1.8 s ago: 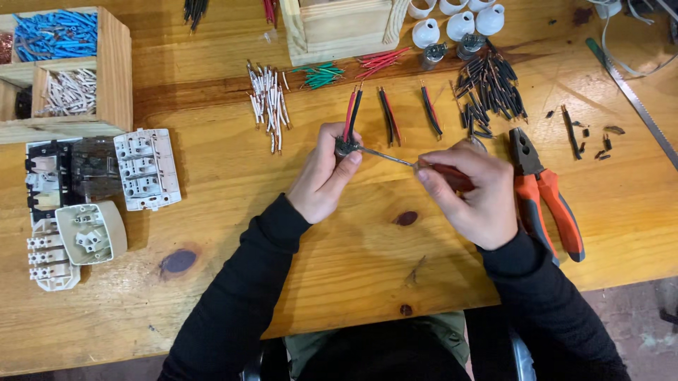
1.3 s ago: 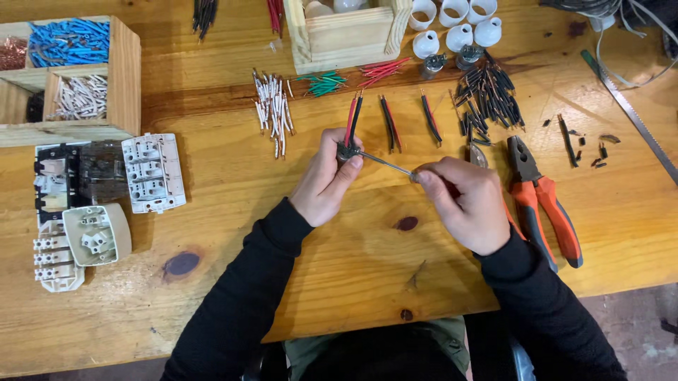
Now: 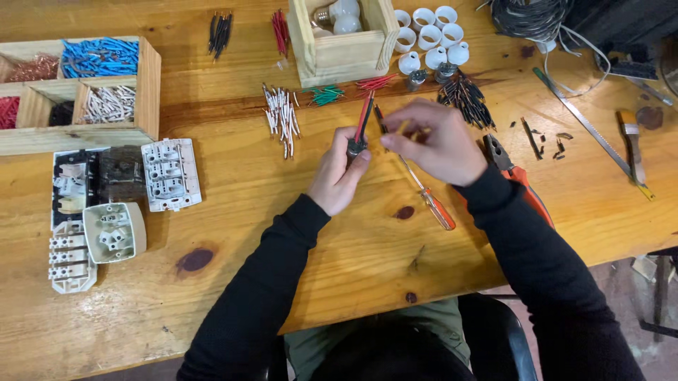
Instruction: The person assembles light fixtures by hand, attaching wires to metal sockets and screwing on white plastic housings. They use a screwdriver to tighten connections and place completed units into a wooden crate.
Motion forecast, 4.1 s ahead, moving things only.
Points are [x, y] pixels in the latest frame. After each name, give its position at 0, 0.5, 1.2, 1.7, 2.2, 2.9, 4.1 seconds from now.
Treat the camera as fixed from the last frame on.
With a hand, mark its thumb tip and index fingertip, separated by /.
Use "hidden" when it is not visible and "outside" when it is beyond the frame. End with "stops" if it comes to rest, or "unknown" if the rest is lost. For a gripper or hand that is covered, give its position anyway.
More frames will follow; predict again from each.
metal lamp socket: [357, 147] [358, 148] [359, 150] [357, 146] [323, 136] [331, 134] [345, 143]
orange-handled screwdriver: [426, 195] [426, 195] [426, 195] [426, 195] [426, 195] [426, 195] [393, 174]
short black wire: [367, 120] [373, 121] [376, 120] [425, 87] [354, 128] hidden [344, 122]
short red wire: [362, 116] [366, 119] [367, 118] [368, 114] [326, 102] [338, 121] [358, 134]
left hand: [366, 148]/[365, 138] [366, 149]/[366, 140] [365, 150]/[367, 145] [367, 153]/[364, 144] [331, 135]/[335, 130] [343, 131]/[338, 111] [371, 150]/[345, 133]
right hand: [385, 136]/[383, 124] [373, 122]/[376, 123] [381, 118]/[382, 124] [428, 79]/[432, 91] [356, 128]/[357, 133] [380, 145]/[385, 144] [396, 182]/[380, 177]

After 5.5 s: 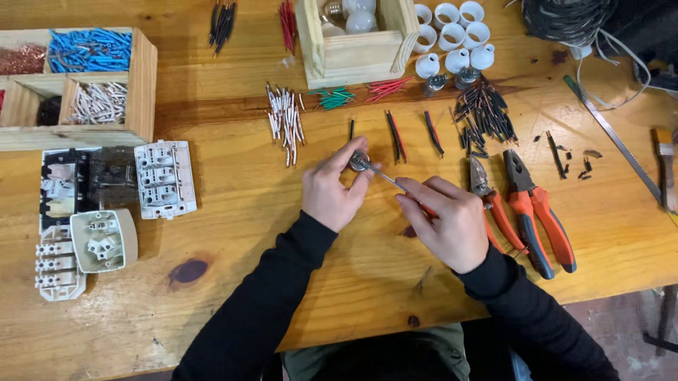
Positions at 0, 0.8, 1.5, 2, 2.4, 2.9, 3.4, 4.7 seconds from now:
metal lamp socket: [359, 161] [366, 162] [365, 166] [361, 161] [366, 168] [387, 194] [309, 139] [359, 156]
orange-handled screwdriver: [412, 197] [421, 193] [422, 189] [428, 196] [446, 214] [450, 219] stops
short red wire: [367, 151] [370, 151] [371, 150] [361, 142] [369, 141] [407, 165] [377, 127] [359, 139]
left hand: [379, 166]/[364, 137] [383, 170]/[373, 142] [387, 172]/[373, 146] [384, 168]/[365, 143] [385, 172]/[369, 152] [403, 197]/[390, 178] [323, 125]/[324, 132] [380, 165]/[364, 135]
right hand: [400, 194]/[396, 181] [408, 192]/[410, 178] [418, 190]/[417, 173] [429, 205]/[428, 192] [445, 223]/[453, 214] [404, 174]/[403, 172] [380, 152]/[378, 113] [380, 148]/[366, 144]

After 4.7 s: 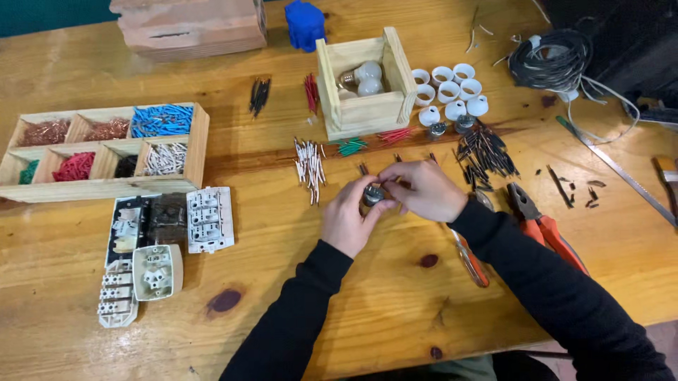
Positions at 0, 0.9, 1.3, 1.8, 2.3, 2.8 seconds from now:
metal lamp socket: [373, 195] [444, 213] [517, 126] [496, 115] stops
left hand: [392, 201]/[376, 177] [460, 224]/[446, 176] [465, 206]/[452, 168] [456, 197]/[453, 178] [457, 194]/[454, 182] [457, 194]/[453, 186]
right hand: [390, 187]/[378, 185] [451, 213]/[445, 203] [530, 131]/[533, 118] [503, 119]/[501, 109] stops

